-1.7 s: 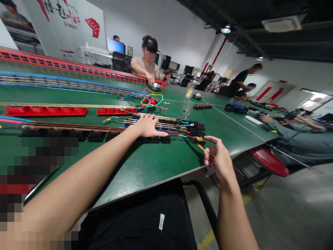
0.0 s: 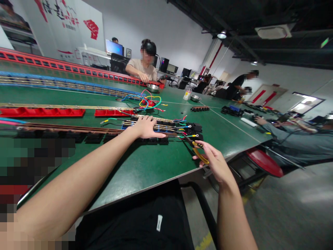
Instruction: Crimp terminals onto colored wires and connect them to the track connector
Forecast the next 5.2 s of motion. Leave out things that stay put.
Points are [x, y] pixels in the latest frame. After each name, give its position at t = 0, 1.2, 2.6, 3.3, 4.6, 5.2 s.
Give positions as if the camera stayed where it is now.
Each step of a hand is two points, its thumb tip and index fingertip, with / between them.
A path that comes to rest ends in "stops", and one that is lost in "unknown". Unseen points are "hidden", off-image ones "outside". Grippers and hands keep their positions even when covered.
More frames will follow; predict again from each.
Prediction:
yellow-handled pliers: [196, 148] [197, 146] [193, 141] hidden [185, 140] [187, 141]

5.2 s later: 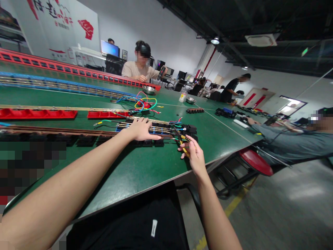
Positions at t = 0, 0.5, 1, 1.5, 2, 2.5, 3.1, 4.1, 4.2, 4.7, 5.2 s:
yellow-handled pliers: [183, 142] [184, 142] [191, 143] [187, 143] [187, 143] [182, 146] [180, 146] [184, 144] [185, 144] [186, 142] [190, 144]
right hand: [190, 142]/[186, 136] [189, 141]/[187, 136] [199, 143]/[196, 139] [196, 142]/[190, 138] [193, 144]/[190, 137] [179, 153]/[176, 144] [179, 158]/[174, 148] [190, 143]/[185, 141] [191, 142]/[186, 141] [191, 141]/[187, 139] [196, 142]/[191, 137]

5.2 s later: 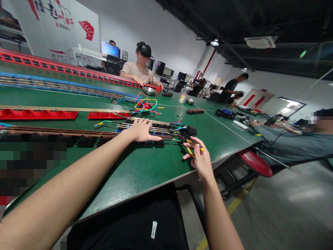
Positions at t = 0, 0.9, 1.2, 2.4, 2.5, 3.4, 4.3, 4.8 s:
yellow-handled pliers: [190, 145] [190, 145] [190, 145] [189, 145] [189, 145] [189, 139] [181, 128] [180, 131]
right hand: [196, 143]/[191, 138] [197, 143]/[191, 138] [197, 143]/[191, 139] [195, 143]/[189, 139] [195, 144]/[189, 139] [195, 137]/[191, 133] [188, 121]/[182, 123] [183, 122]/[180, 120]

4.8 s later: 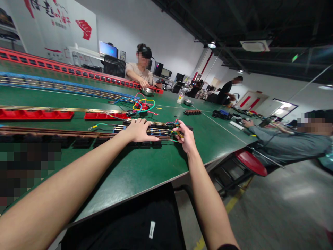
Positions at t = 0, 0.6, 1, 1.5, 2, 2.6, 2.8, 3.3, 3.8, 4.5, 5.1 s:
yellow-handled pliers: [177, 131] [176, 130] [171, 133] [171, 133] [173, 131] [179, 129] [181, 130] [182, 131] [187, 138] [192, 149] [193, 149]
right hand: [181, 123]/[178, 120] [172, 131]/[170, 128] [169, 136]/[167, 132] [168, 136]/[167, 131] [170, 133]/[170, 127] [186, 123]/[181, 124] [190, 123]/[184, 124] [193, 126]/[186, 125] [197, 135]/[191, 131] [207, 144]/[198, 143] [209, 144]/[200, 143]

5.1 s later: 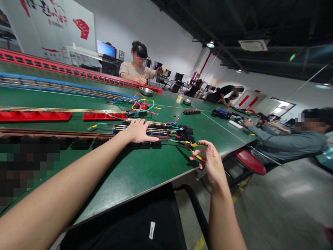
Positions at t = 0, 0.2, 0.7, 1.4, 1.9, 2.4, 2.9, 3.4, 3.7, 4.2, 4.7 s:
yellow-handled pliers: [194, 149] [193, 149] [193, 149] [192, 148] [191, 148] [192, 149] [191, 149] [189, 150] [187, 152] [188, 152] [190, 153]
right hand: [209, 144]/[200, 143] [207, 143]/[198, 142] [206, 142]/[198, 143] [202, 144]/[195, 143] [202, 144]/[193, 143] [200, 145]/[192, 143] [198, 148]/[190, 145] [194, 152]/[187, 148] [188, 159]/[183, 155] [188, 161]/[184, 154] [191, 160]/[191, 153]

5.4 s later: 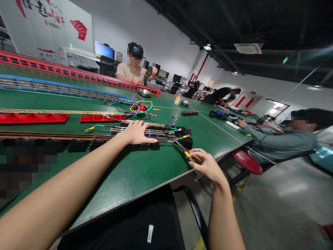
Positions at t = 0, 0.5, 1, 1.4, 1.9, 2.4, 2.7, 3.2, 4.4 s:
yellow-handled pliers: [188, 153] [188, 153] [187, 154] [187, 154] [189, 152] [190, 153] [190, 152] [191, 151] [189, 145]
right hand: [190, 162]/[188, 158] [190, 163]/[188, 159] [190, 163]/[189, 161] [190, 162]/[188, 160] [194, 154]/[189, 150] [195, 148]/[190, 148] [196, 147]/[191, 147] [196, 146]/[193, 146] [198, 144]/[194, 140]

